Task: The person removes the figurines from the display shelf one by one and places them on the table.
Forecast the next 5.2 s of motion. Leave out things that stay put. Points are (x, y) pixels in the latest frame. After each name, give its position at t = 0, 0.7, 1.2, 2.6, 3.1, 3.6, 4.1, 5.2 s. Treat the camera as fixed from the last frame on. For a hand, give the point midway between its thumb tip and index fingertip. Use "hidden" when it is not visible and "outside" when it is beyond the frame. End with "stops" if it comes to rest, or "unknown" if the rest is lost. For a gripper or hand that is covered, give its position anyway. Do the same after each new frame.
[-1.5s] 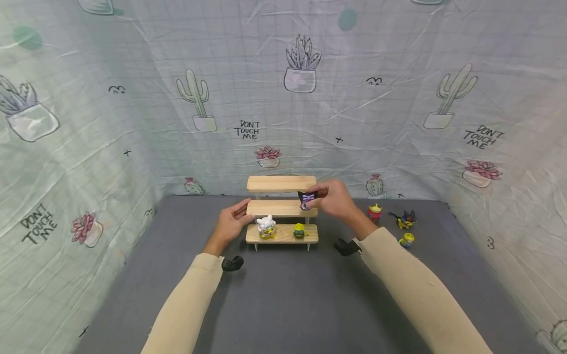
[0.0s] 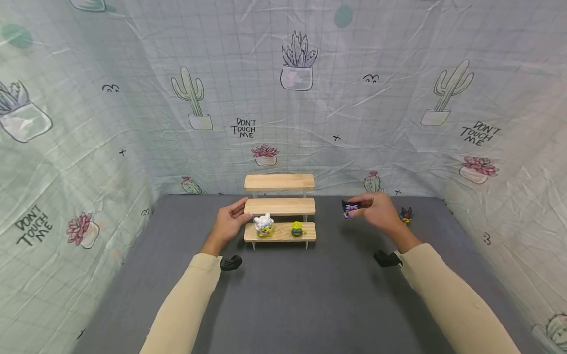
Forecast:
black and purple figurine: (350, 207) (363, 215) (368, 218) (373, 226) (372, 227) stops
right hand: (348, 209) (360, 215) (367, 219) (371, 227) stops

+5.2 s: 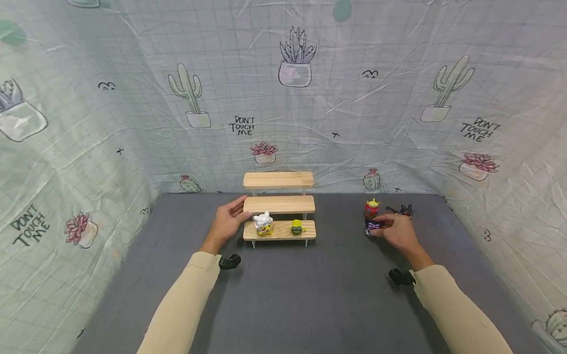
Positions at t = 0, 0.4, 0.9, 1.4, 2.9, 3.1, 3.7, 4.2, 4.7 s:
small yellow-green figurine: (297, 227) (297, 227) (297, 227) (297, 227) (297, 228) (296, 227) (299, 226) (314, 229) (332, 233)
right hand: (371, 227) (371, 227) (378, 220) (355, 222) (294, 226) (292, 226) (296, 227) (311, 230) (329, 233)

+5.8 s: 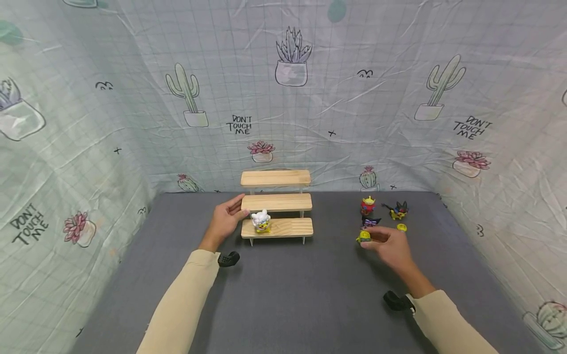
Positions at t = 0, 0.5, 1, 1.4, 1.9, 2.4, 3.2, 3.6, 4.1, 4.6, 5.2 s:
small yellow-green figurine: (364, 238) (379, 240) (389, 242) (394, 244) (397, 245) (401, 245) stops
right hand: (362, 237) (376, 240) (386, 242) (391, 244) (394, 245) (398, 246) (401, 247) (402, 247) (402, 246) stops

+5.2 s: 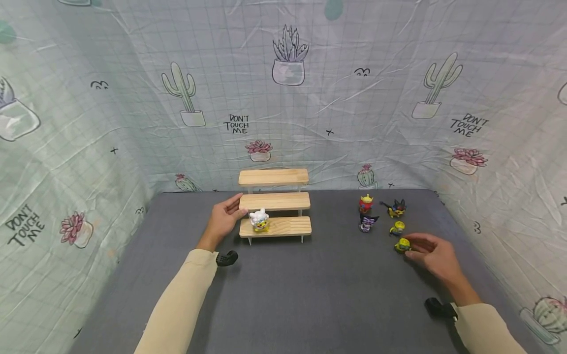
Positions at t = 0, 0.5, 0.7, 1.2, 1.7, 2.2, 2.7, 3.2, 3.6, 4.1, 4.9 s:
right hand: (404, 246) (405, 237) (390, 232) (351, 232) (318, 227) (300, 225) (283, 221) (269, 215) (258, 214) (255, 218) (257, 222)

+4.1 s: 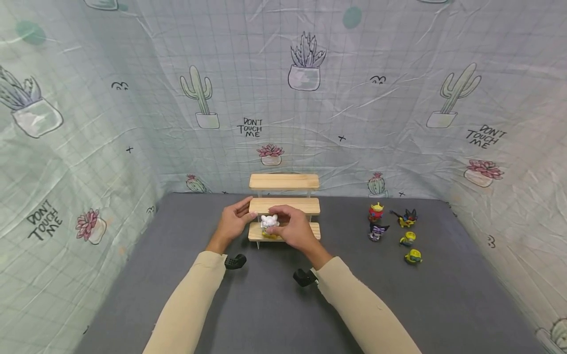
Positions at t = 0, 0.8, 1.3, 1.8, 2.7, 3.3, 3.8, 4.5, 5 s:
white and yellow figurine: (270, 226) (273, 228) (286, 232) (302, 237) (319, 241) (334, 241) (345, 243) (361, 246) (369, 248)
right hand: (265, 221) (268, 225) (281, 230) (299, 234) (318, 238) (331, 238) (343, 241) (359, 243) (368, 245)

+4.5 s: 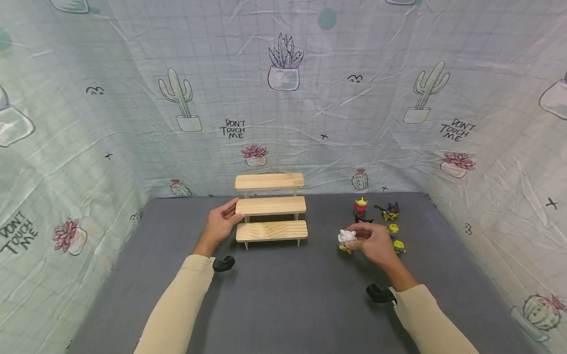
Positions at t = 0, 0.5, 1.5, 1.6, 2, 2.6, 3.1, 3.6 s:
white and yellow figurine: (347, 241) (355, 242) (363, 241) stops
right hand: (344, 238) (353, 239) (362, 239) stops

